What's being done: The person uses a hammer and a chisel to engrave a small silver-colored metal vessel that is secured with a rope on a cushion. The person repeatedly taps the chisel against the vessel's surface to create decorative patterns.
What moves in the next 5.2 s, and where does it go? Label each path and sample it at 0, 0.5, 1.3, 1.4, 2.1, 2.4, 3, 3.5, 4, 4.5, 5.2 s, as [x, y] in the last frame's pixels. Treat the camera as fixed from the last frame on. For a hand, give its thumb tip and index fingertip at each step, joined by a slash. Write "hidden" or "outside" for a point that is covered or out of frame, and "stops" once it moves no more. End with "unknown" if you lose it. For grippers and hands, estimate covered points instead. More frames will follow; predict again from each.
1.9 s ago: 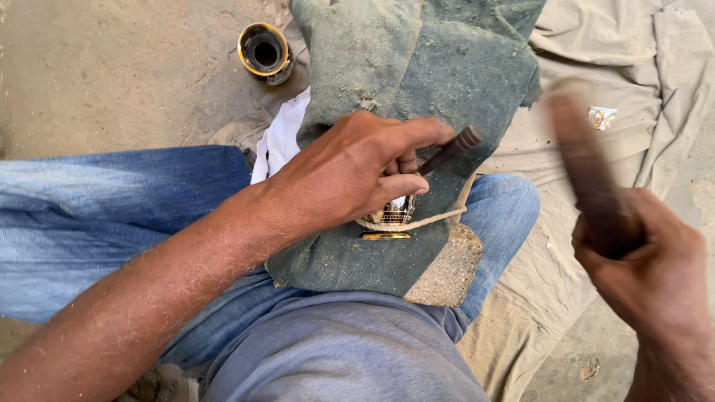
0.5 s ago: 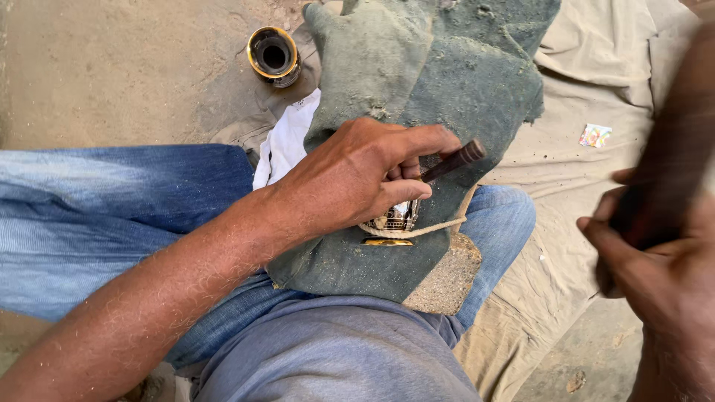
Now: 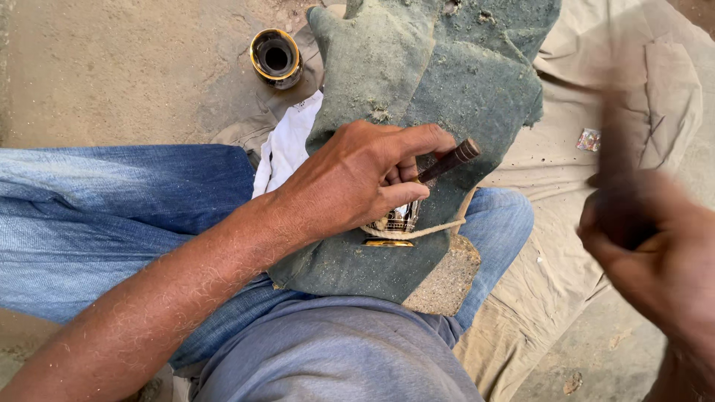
dark metal chisel: [447, 163] [445, 162] [439, 163] [440, 161] [434, 144] [442, 155] [444, 151] [441, 145] [435, 144] [431, 140] [425, 142]
flat wooden hammer stick: [617, 156] [628, 135] [581, 148] [679, 174] [689, 257] [623, 130] [709, 141] [712, 125] [596, 155] outside [592, 129]
left hand: [424, 197]/[450, 145] [425, 195]/[451, 143] [423, 196]/[445, 141] [423, 195]/[444, 140] [422, 183]/[432, 134] [424, 188]/[441, 138] [424, 188]/[444, 139] [425, 185]/[441, 133] [424, 182]/[435, 127] [421, 180]/[431, 124] [415, 182]/[426, 128]
right hand: [574, 219]/[590, 197] [580, 203]/[613, 173] [606, 203]/[630, 189] [622, 204]/[652, 176] [650, 215]/[697, 174] [610, 225]/[648, 160] [619, 230]/[651, 236] [622, 206]/[650, 198] [618, 216]/[643, 179] [643, 191]/[674, 189] [624, 205]/[648, 149]

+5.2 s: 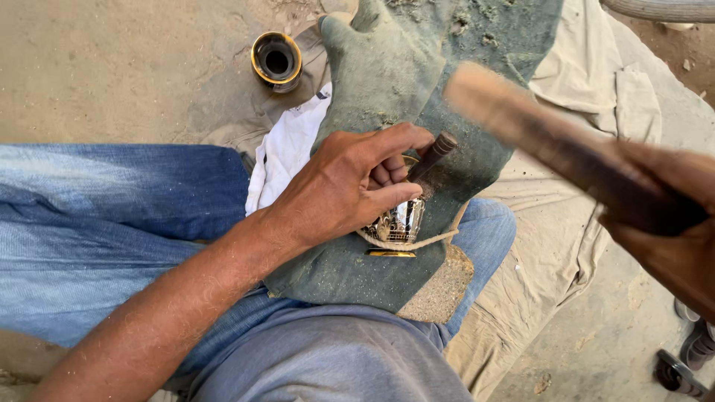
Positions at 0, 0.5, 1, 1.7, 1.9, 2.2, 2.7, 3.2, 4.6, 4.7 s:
dark metal chisel: [430, 159] [415, 140] [421, 145] [425, 147] [425, 146] [422, 146] [425, 146] [428, 149] [431, 175] [431, 166]
flat wooden hammer stick: [575, 151] [690, 254] [653, 95] [586, 126] [650, 129] [561, 141] [595, 127] [553, 151] [572, 127] [667, 163]
left hand: [418, 196]/[432, 145] [419, 180]/[415, 139] [421, 185]/[422, 139] [420, 185]/[425, 137] [418, 183]/[425, 132] [416, 185]/[423, 134] [417, 182]/[425, 133] [419, 183]/[430, 134] [416, 209]/[429, 159] [421, 203]/[431, 155]
right hand: [601, 222]/[624, 173] [635, 208]/[668, 178] [601, 184]/[617, 154] [586, 192]/[602, 157] [581, 184]/[602, 175] [592, 187]/[607, 174] [584, 189]/[601, 175] [573, 196]/[591, 177] [608, 196]/[626, 181] [610, 195]/[628, 181]

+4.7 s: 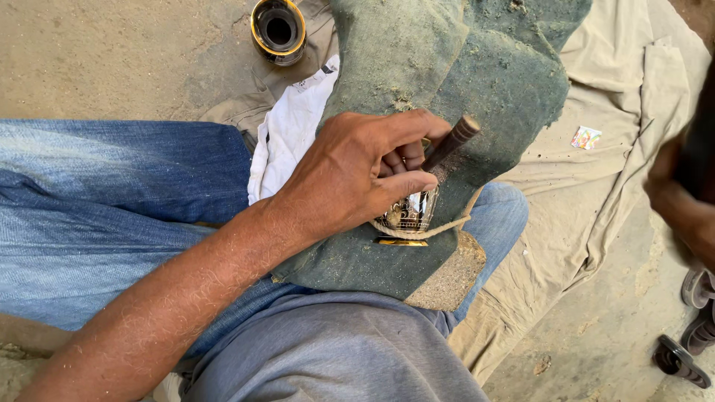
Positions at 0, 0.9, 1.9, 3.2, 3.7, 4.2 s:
dark metal chisel: [449, 145] [448, 161] [428, 121] [453, 174] [467, 190] [446, 145]
flat wooden hammer stick: [702, 145] [706, 216] [653, 76] [625, 156] [602, 204] [646, 256]
left hand: [437, 186]/[449, 133] [429, 199]/[457, 138] [430, 162]/[422, 123] [430, 209]/[457, 153] [436, 219]/[467, 181] [433, 195]/[451, 132]
right hand: [635, 180]/[655, 164] [650, 196]/[684, 174] [664, 165]/[675, 150] [625, 232]/[656, 212] [626, 253]/[637, 239] [583, 251]/[623, 234]

